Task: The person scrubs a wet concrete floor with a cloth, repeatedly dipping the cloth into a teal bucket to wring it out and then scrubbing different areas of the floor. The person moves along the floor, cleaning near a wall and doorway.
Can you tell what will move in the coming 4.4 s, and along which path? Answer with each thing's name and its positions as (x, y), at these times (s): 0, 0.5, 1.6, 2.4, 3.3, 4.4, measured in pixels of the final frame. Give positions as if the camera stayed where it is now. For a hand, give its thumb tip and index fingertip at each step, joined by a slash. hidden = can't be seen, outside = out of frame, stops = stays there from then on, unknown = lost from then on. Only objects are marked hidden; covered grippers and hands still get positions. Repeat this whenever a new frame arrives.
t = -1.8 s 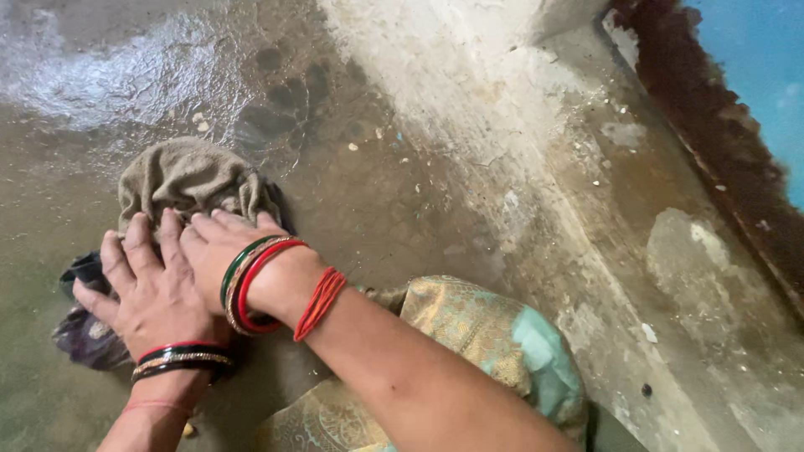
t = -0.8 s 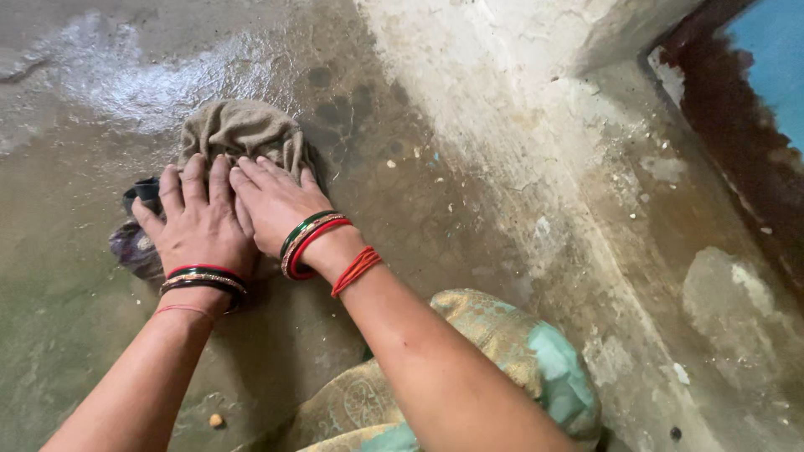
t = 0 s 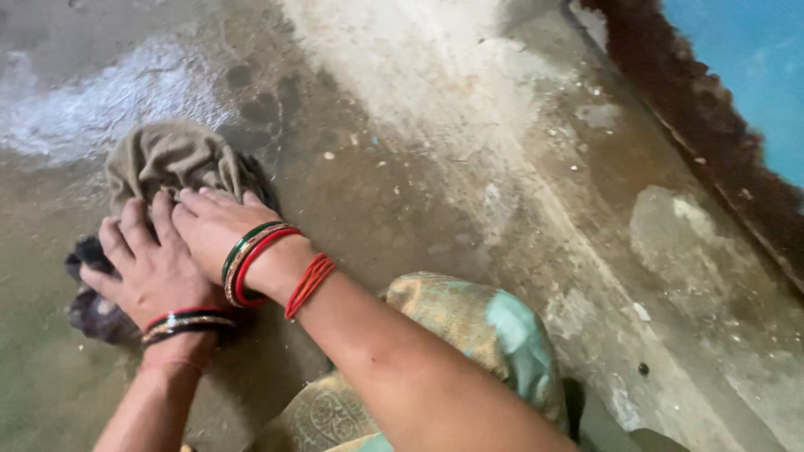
bunched grey-brown and dark blue cleaning cloth: (171, 211) (353, 177) (18, 273) (156, 272) (153, 225) (158, 248)
left hand: (214, 242)/(170, 196) (381, 234)/(364, 169) (29, 297)/outside (199, 296)/(161, 255) (182, 249)/(154, 208) (193, 280)/(155, 239)
right hand: (204, 236)/(190, 207) (355, 186)/(361, 171) (50, 306)/(10, 273) (211, 307)/(184, 272) (192, 248)/(171, 216) (196, 276)/(180, 255)

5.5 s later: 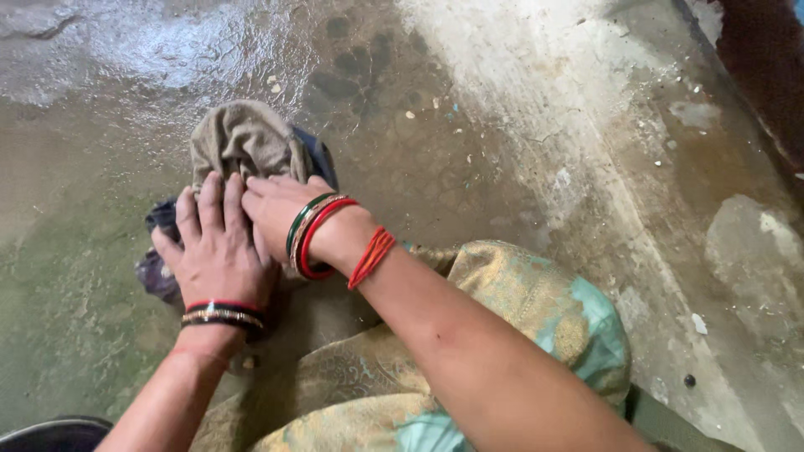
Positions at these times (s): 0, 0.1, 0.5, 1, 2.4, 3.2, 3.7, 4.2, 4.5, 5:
bunched grey-brown and dark blue cleaning cloth: (235, 186) (238, 189) (234, 158) (227, 165) (225, 167) (241, 199) (229, 186) (224, 165) (231, 196) (238, 190)
left hand: (258, 218)/(233, 174) (259, 228)/(234, 184) (253, 184)/(233, 145) (248, 182)/(227, 141) (245, 201)/(223, 159) (262, 231)/(236, 188) (248, 221)/(223, 178) (241, 187)/(220, 147) (255, 234)/(227, 191) (257, 228)/(232, 187)
right hand: (266, 229)/(251, 202) (266, 229)/(249, 198) (264, 201)/(248, 169) (255, 190)/(241, 155) (258, 215)/(240, 177) (275, 242)/(254, 207) (259, 236)/(242, 202) (249, 196)/(232, 159) (255, 237)/(240, 207) (277, 236)/(244, 200)

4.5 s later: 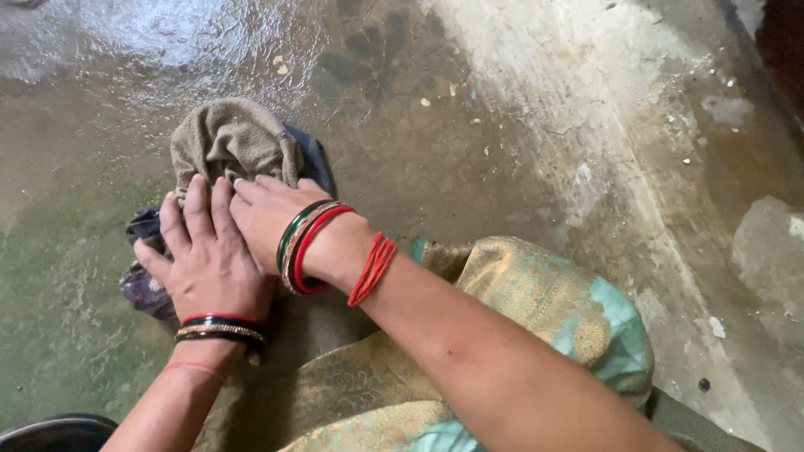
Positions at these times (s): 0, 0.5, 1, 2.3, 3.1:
bunched grey-brown and dark blue cleaning cloth: (224, 191) (232, 184) (166, 166) (211, 196) (235, 208)
left hand: (250, 231)/(219, 186) (253, 224)/(225, 180) (165, 198)/(143, 161) (233, 223)/(202, 186) (263, 244)/(232, 196)
right hand: (251, 234)/(235, 202) (274, 232)/(238, 194) (176, 201)/(159, 169) (261, 242)/(228, 195) (268, 251)/(246, 204)

